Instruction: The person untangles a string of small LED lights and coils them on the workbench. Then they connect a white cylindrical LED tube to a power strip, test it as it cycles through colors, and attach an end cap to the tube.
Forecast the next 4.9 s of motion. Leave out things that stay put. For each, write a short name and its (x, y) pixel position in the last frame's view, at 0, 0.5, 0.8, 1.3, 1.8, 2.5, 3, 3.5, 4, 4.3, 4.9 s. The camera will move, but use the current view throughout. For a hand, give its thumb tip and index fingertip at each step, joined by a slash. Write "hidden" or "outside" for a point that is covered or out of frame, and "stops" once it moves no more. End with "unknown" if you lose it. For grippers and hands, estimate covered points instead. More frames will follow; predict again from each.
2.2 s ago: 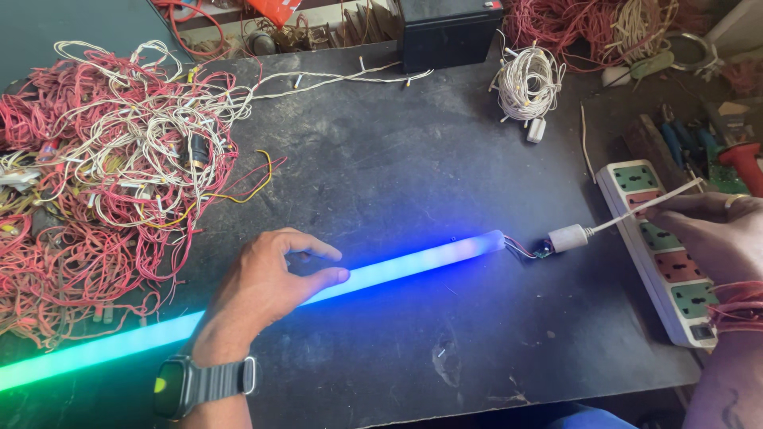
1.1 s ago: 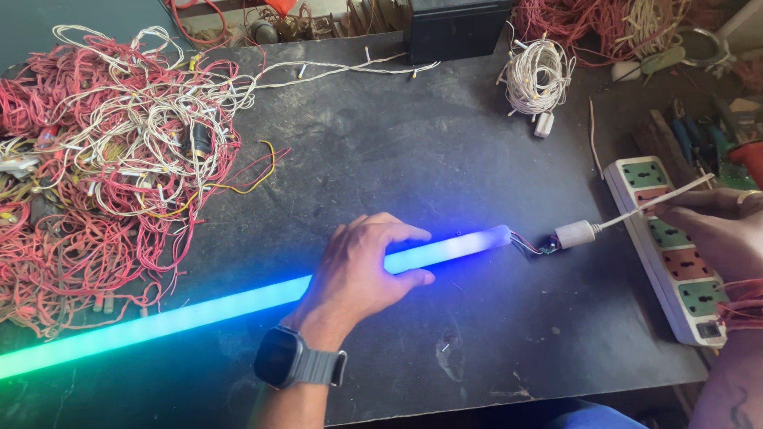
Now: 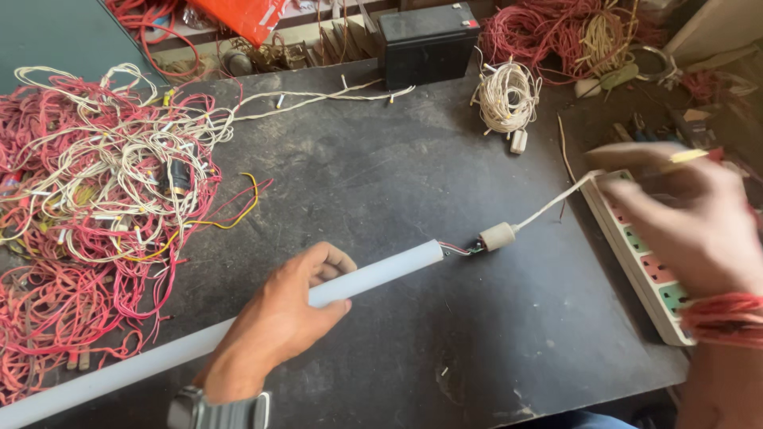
white LED tube: (227, 334) (252, 324) (244, 341) (257, 338) (237, 339) (191, 342) (198, 355) (197, 350) stops
white end cap with power cord: (497, 236) (466, 251) (473, 266) (476, 270) (466, 280) (486, 269) (480, 271) (476, 272) (468, 287) (460, 282) (448, 284)
left hand: (352, 301)/(350, 271) (319, 335)/(321, 301) (284, 365)/(291, 323) (274, 365)/(282, 322) (270, 363)/(281, 320) (383, 331)/(366, 272) (437, 321)/(410, 260) (441, 306)/(433, 287) (433, 303)/(435, 282) (432, 300)/(425, 279) (412, 311)/(408, 265)
right hand: (596, 193)/(591, 163) (433, 278)/(418, 253) (432, 290)/(413, 280) (435, 295)/(412, 280) (435, 310)/(417, 280) (447, 291)/(431, 265) (471, 300)/(430, 232) (464, 302)/(427, 226) (444, 325)/(431, 284) (449, 318)/(432, 283) (437, 310)/(424, 274)

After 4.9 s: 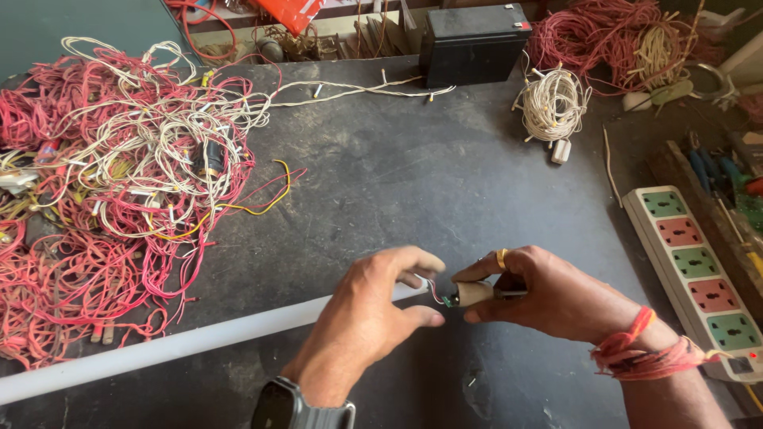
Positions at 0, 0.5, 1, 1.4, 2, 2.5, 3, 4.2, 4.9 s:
white end cap with power cord: (475, 293) (464, 287) (473, 284) (484, 281) (480, 287) (470, 291) (472, 291) (469, 297) (464, 288)
left hand: (438, 317)/(438, 270) (422, 307)/(420, 277) (426, 313)/(425, 254) (437, 294)/(428, 287) (438, 326)/(432, 277) (438, 312)/(429, 280) (433, 321)/(432, 278) (440, 317)/(429, 289) (432, 295)/(424, 277)
right hand: (465, 319)/(452, 281) (451, 310)/(443, 276) (457, 303)/(450, 268) (458, 298)/(453, 266) (445, 294)/(441, 282) (438, 303)/(431, 289) (437, 303)/(424, 291) (459, 322)/(435, 286) (465, 305)/(440, 280)

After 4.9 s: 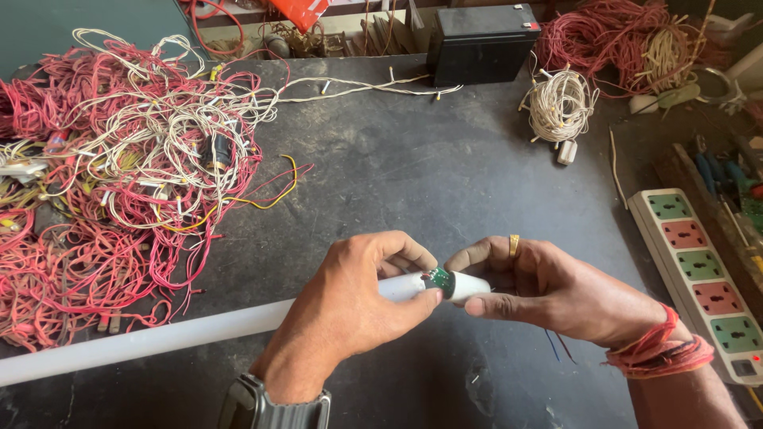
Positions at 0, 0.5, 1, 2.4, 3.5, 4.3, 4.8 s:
white LED tube: (215, 328) (219, 328) (215, 336) (215, 342) (217, 345) (208, 343) (210, 328)
white end cap with power cord: (469, 286) (459, 280) (455, 293) (451, 299) (457, 299) (435, 297) (442, 283)
left hand: (436, 292)/(429, 274) (439, 282)/(430, 274) (422, 311)/(423, 285) (441, 331)/(420, 289) (432, 327)/(430, 300) (405, 327)/(385, 313) (404, 299)/(399, 291)
right hand: (469, 302)/(444, 278) (459, 298)/(442, 279) (453, 308)/(432, 286) (449, 328)/(443, 290) (454, 326)/(451, 295) (437, 321)/(434, 293) (442, 308)/(439, 271)

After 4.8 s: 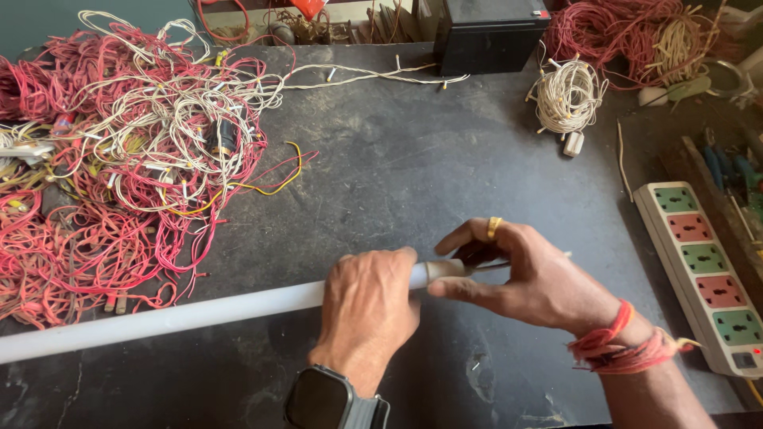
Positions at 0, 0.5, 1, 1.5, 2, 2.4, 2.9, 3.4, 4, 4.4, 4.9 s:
white end cap with power cord: (445, 272) (438, 273) (461, 257) (473, 261) (481, 260) (475, 262) (466, 267) (462, 275) (459, 277) (473, 288) (466, 286)
left hand: (406, 287)/(401, 279) (401, 277)/(394, 281) (443, 276)/(421, 249) (452, 280)/(426, 259) (452, 278)/(439, 253) (452, 281)/(433, 266) (443, 286)/(417, 274) (423, 284)/(415, 284) (422, 284)/(416, 289) (453, 307)/(428, 298) (446, 294)/(435, 297)
right hand: (444, 296)/(442, 260) (446, 293)/(440, 266) (468, 279)/(454, 254) (481, 278)/(475, 262) (490, 277)/(485, 263) (487, 282)/(477, 262) (472, 289)/(464, 258) (464, 293)/(456, 263) (454, 284)/(447, 271) (467, 285)/(446, 278) (464, 282)/(444, 275)

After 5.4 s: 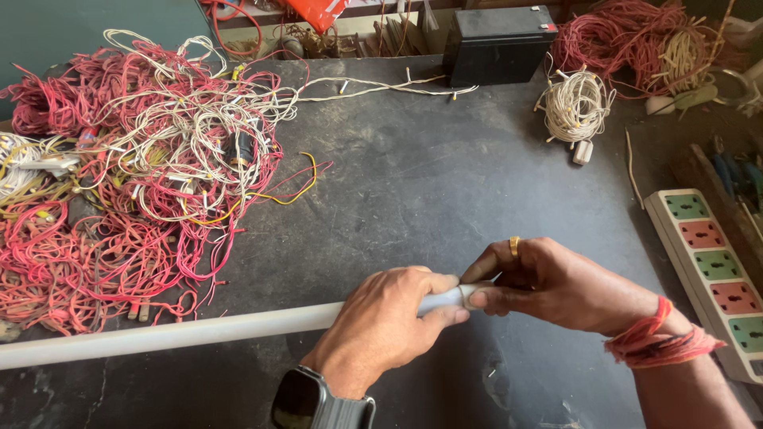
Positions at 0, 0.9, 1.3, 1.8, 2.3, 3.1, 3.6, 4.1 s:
white LED tube: (232, 328) (233, 332) (232, 323) (227, 318) (234, 307) (237, 308) (266, 297) (393, 265)
white end cap with power cord: (476, 294) (464, 304) (458, 296) (461, 290) (472, 257) (473, 247) (470, 243) (458, 247)
left hand: (465, 315)/(450, 306) (428, 300)/(429, 310) (418, 298)/(423, 292) (409, 300)/(408, 297) (433, 282)/(413, 262) (425, 275)/(412, 252) (426, 270)/(412, 248) (414, 278)/(406, 245)
right hand: (469, 297)/(457, 289) (470, 315)/(477, 311) (452, 318)/(452, 293) (458, 308)/(446, 287) (468, 277)/(464, 240) (675, 152)/(652, 201) (605, 187)/(591, 212) (548, 224)/(544, 221)

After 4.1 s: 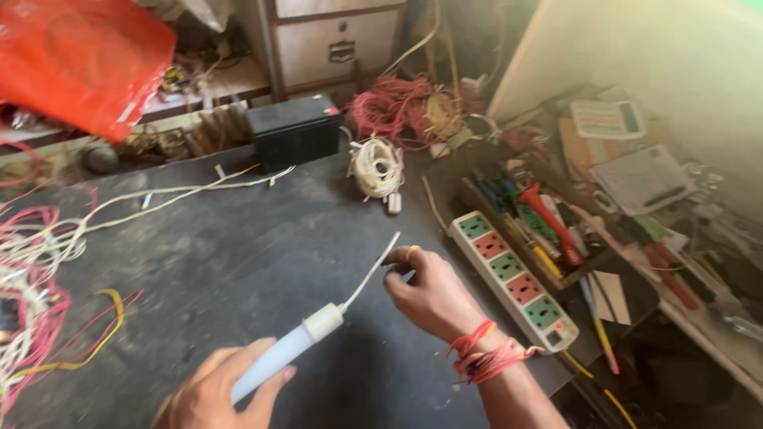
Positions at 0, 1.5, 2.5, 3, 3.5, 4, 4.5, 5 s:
white LED tube: (260, 371) (325, 377) (289, 383) (291, 382) (245, 404) (203, 423) (190, 425) (202, 417)
white end cap with power cord: (323, 322) (466, 288) (463, 294) (463, 299) (469, 303) stops
left hand: (287, 374)/(270, 341) (249, 382)/(266, 389) (250, 365)/(258, 376) (245, 365)/(250, 382) (252, 368)/(251, 372) (255, 367)/(260, 375) (258, 364)/(249, 366) (249, 362)/(256, 365)
right hand: (388, 274)/(387, 271) (510, 259)/(508, 256) (507, 260)/(504, 258) (507, 264)/(504, 260) (514, 269)/(510, 262) stops

